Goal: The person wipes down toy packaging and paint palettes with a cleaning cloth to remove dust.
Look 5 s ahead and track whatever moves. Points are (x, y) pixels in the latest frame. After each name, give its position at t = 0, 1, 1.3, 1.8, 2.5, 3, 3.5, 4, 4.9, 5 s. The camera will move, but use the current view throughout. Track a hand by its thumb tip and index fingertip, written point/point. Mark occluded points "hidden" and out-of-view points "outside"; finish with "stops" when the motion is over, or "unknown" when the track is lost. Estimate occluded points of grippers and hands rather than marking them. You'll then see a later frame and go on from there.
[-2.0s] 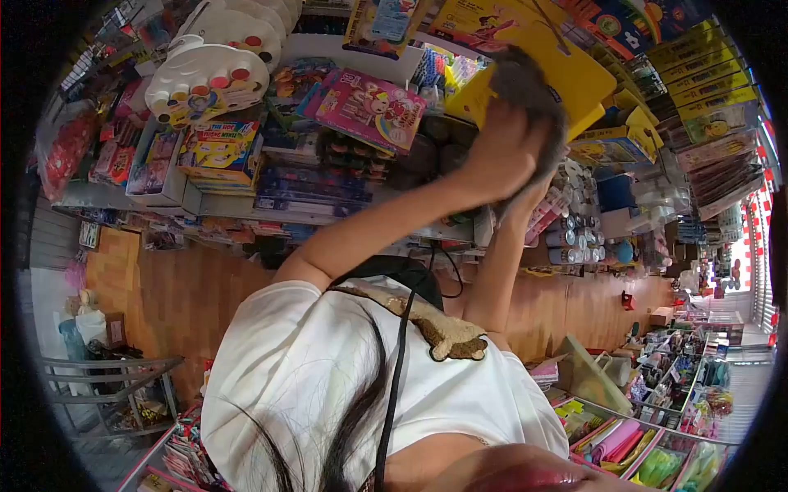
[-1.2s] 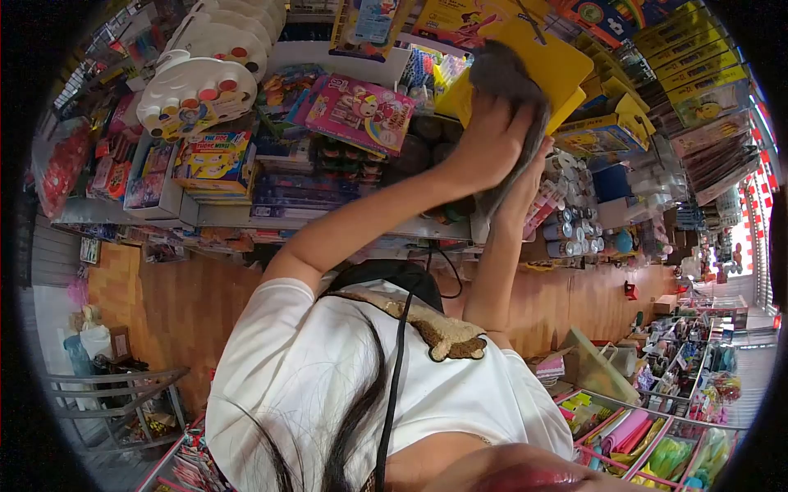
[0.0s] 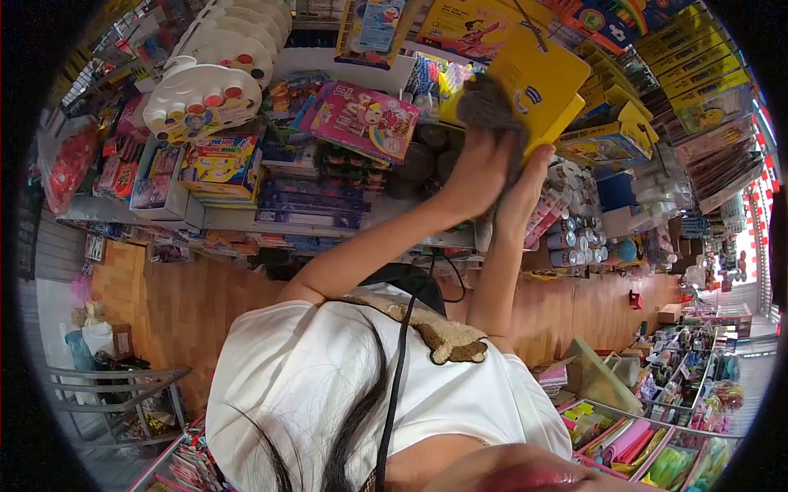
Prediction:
gray cleaning cloth: (490, 113) (497, 154) (474, 118) (413, 161) (291, 221) (301, 205) (301, 209) (308, 205) (547, 148) (520, 133)
yellow crayon box: (529, 89) (525, 92) (546, 106) (516, 140) (369, 109) stops
yellow crayon box: (474, 27) (474, 27) (474, 27) (474, 27) (474, 27) (474, 27) (506, 15) (565, 46) (623, 156) (627, 170)
left hand: (511, 146)/(514, 119) (516, 169)/(493, 131) (482, 124)/(473, 108) (392, 119)/(401, 128) (249, 200)/(259, 203) (262, 190)/(267, 185) (259, 193)/(250, 192) (275, 192)/(286, 189) (554, 171)/(551, 126) (523, 111)/(510, 73)
right hand: (550, 147)/(537, 124) (539, 157)/(531, 106) (544, 158)/(559, 125) (554, 223)/(572, 207) (412, 116)/(416, 116) (513, 78)/(526, 78) (515, 62)/(517, 65) (547, 116)/(537, 106) (550, 190)/(533, 150) (544, 190)/(529, 155)

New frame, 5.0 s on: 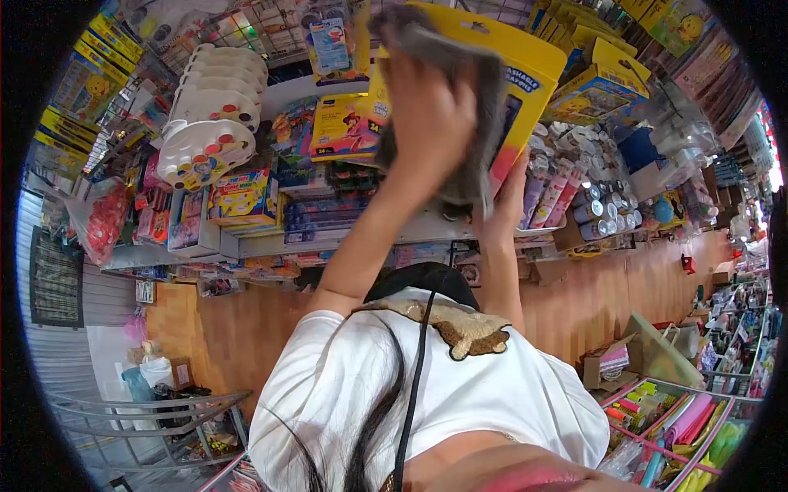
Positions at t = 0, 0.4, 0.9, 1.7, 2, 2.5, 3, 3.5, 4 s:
gray cleaning cloth: (474, 105) (494, 115) (443, 114) (462, 94) (499, 95) (412, 71) (406, 60) (398, 119) (424, 156)
yellow crayon box: (486, 89) (465, 84) (458, 79) (462, 84) (452, 91) (466, 107) (468, 98) (470, 99) (464, 109)
left hand: (469, 81)/(444, 49) (523, 136)/(485, 79) (487, 143)/(466, 111) (471, 58)/(448, 33) (503, 103)/(503, 62) (431, 51)/(410, 16) (423, 36)/(412, 19) (401, 79)/(400, 75) (377, 116)/(413, 110)
right hand: (522, 157)/(503, 125) (512, 164)/(494, 132) (521, 155)/(493, 127) (512, 158)/(493, 130) (492, 163)/(503, 141) (521, 161)/(501, 135) (516, 162)/(501, 138) (537, 168)/(522, 135) (529, 167)/(515, 135)

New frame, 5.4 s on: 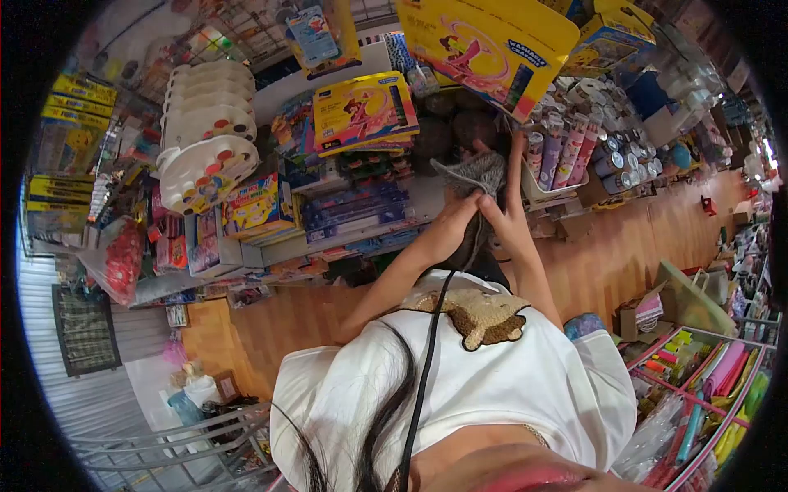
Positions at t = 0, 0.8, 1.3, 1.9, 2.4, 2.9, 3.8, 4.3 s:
gray cleaning cloth: (475, 178) (556, 203) (579, 106) (513, 168) (500, 153) (519, 141) (465, 63) (470, 77)
yellow crayon box: (486, 52) (466, 40) (456, 55) (455, 62) (454, 43) (450, 74) (425, 46) (424, 42)
left hand: (476, 195)/(484, 184) (413, 60)/(413, 46) (386, 34)/(402, 33) (411, 36)/(387, 17) (489, 95)/(422, 25) (482, 90)/(445, 45) (429, 113)/(424, 90) (425, 110)/(417, 80)
right hand: (478, 199)/(514, 134) (607, 191)/(605, 165) (594, 53)/(617, 4) (509, 166)/(525, 123) (493, 151)/(546, 83) (551, 118)/(546, 103) (459, 33)/(454, 2) (464, 47)/(458, 6)

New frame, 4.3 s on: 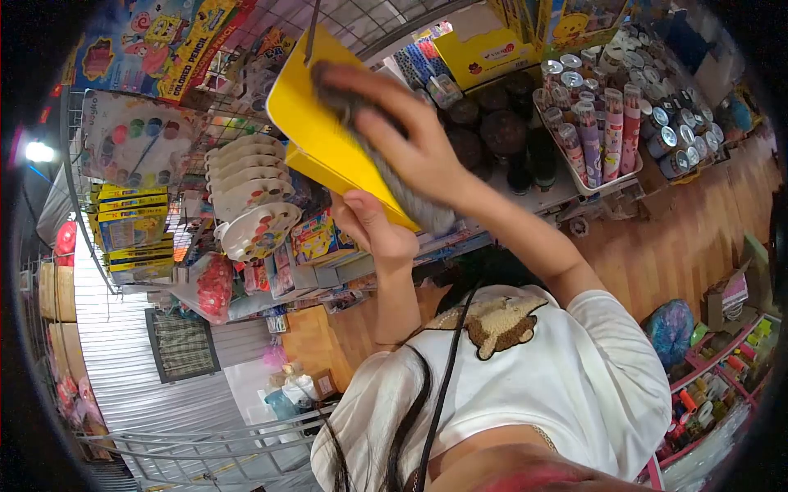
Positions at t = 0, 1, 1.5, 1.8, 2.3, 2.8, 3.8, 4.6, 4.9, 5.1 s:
gray cleaning cloth: (382, 148) (394, 107) (390, 117) (409, 205) (418, 172) (409, 122) (372, 165) (338, 130) (372, 66) (392, 135)
yellow crayon box: (330, 129) (347, 130) (338, 127) (332, 120) (345, 130) (349, 130) (335, 121) (326, 131) (353, 141) (340, 134)
left hand: (348, 200)/(349, 160) (351, 204)/(351, 161) (336, 195)/(339, 155) (331, 196)/(335, 157) (339, 196)/(343, 157) (341, 194)/(340, 151) (341, 191)/(358, 148) (328, 194)/(344, 147) (349, 191)/(376, 158) (335, 188)/(365, 150)
right hand: (367, 116)/(334, 81) (364, 59)/(352, 34) (363, 71)/(342, 41) (398, 164)/(367, 130) (406, 126)/(388, 96) (371, 68)/(359, 40) (392, 179)/(358, 133) (361, 136)/(326, 94) (376, 65)/(360, 41) (405, 149)/(383, 111)

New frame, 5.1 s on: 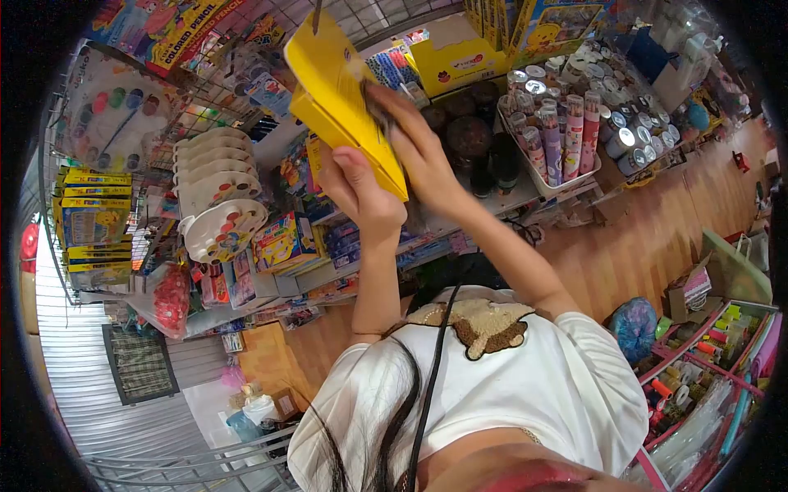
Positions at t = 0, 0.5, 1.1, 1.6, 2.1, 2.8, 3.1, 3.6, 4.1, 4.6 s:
gray cleaning cloth: (382, 117) (363, 71) (343, 63) (342, 97) (378, 116) (400, 135) (414, 148) (476, 183) (575, 97) (564, 183)
yellow crayon box: (341, 105) (353, 118) (347, 122) (322, 108) (346, 108) (364, 89) (372, 84) (394, 93) (375, 113) (352, 170)
left hand: (334, 154)/(360, 125) (352, 150)/(374, 138) (343, 155)/(367, 141) (332, 153)/(354, 124) (347, 144)/(372, 136) (374, 137)/(348, 98) (390, 139)/(356, 93) (311, 103)/(290, 94) (268, 149)/(273, 124) (313, 193)/(320, 187)
right hand: (393, 131)/(376, 94) (370, 77)/(359, 52) (344, 44)/(323, 5) (357, 114)/(338, 66) (387, 129)/(375, 94) (375, 81)/(368, 56) (392, 180)/(405, 91) (460, 123)/(462, 103) (570, 137)/(567, 110) (616, 144)/(574, 137)

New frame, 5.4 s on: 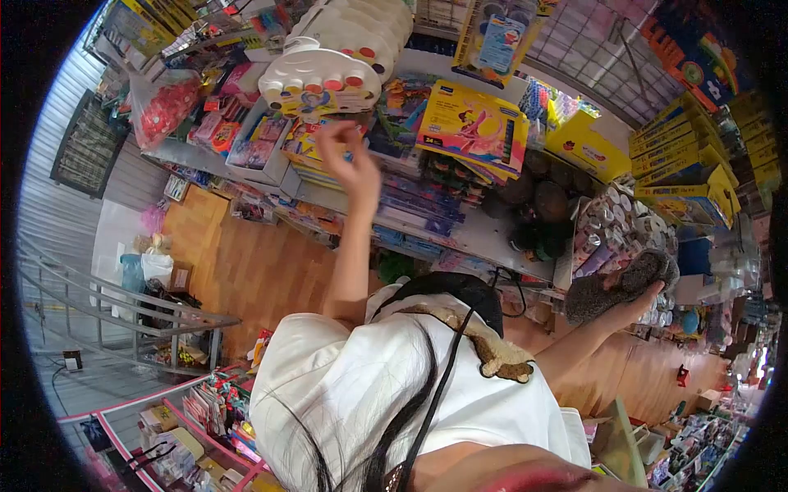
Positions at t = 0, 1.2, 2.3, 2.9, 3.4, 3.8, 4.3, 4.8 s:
gray cleaning cloth: (616, 285) (357, 116) (287, 100) (269, 114) (273, 134) (340, 76) (315, 117) (291, 139)
white paint palette: (319, 82) (326, 107) (319, 104) (329, 94) (331, 93) (319, 111) (323, 114) (328, 109)
left hand: (356, 129)/(349, 123) (252, 140)/(283, 112) (253, 136)/(281, 115) (250, 140)/(273, 114) (250, 137)/(274, 108) (260, 139)/(283, 110) (247, 150)/(279, 109) (244, 150)/(277, 113)
right hand: (663, 286)/(635, 263) (357, 152)/(345, 110) (310, 113)/(287, 95) (303, 125)/(263, 105) (309, 144)/(271, 124) (358, 88)/(333, 60) (338, 119)/(307, 122) (315, 139)/(281, 149)

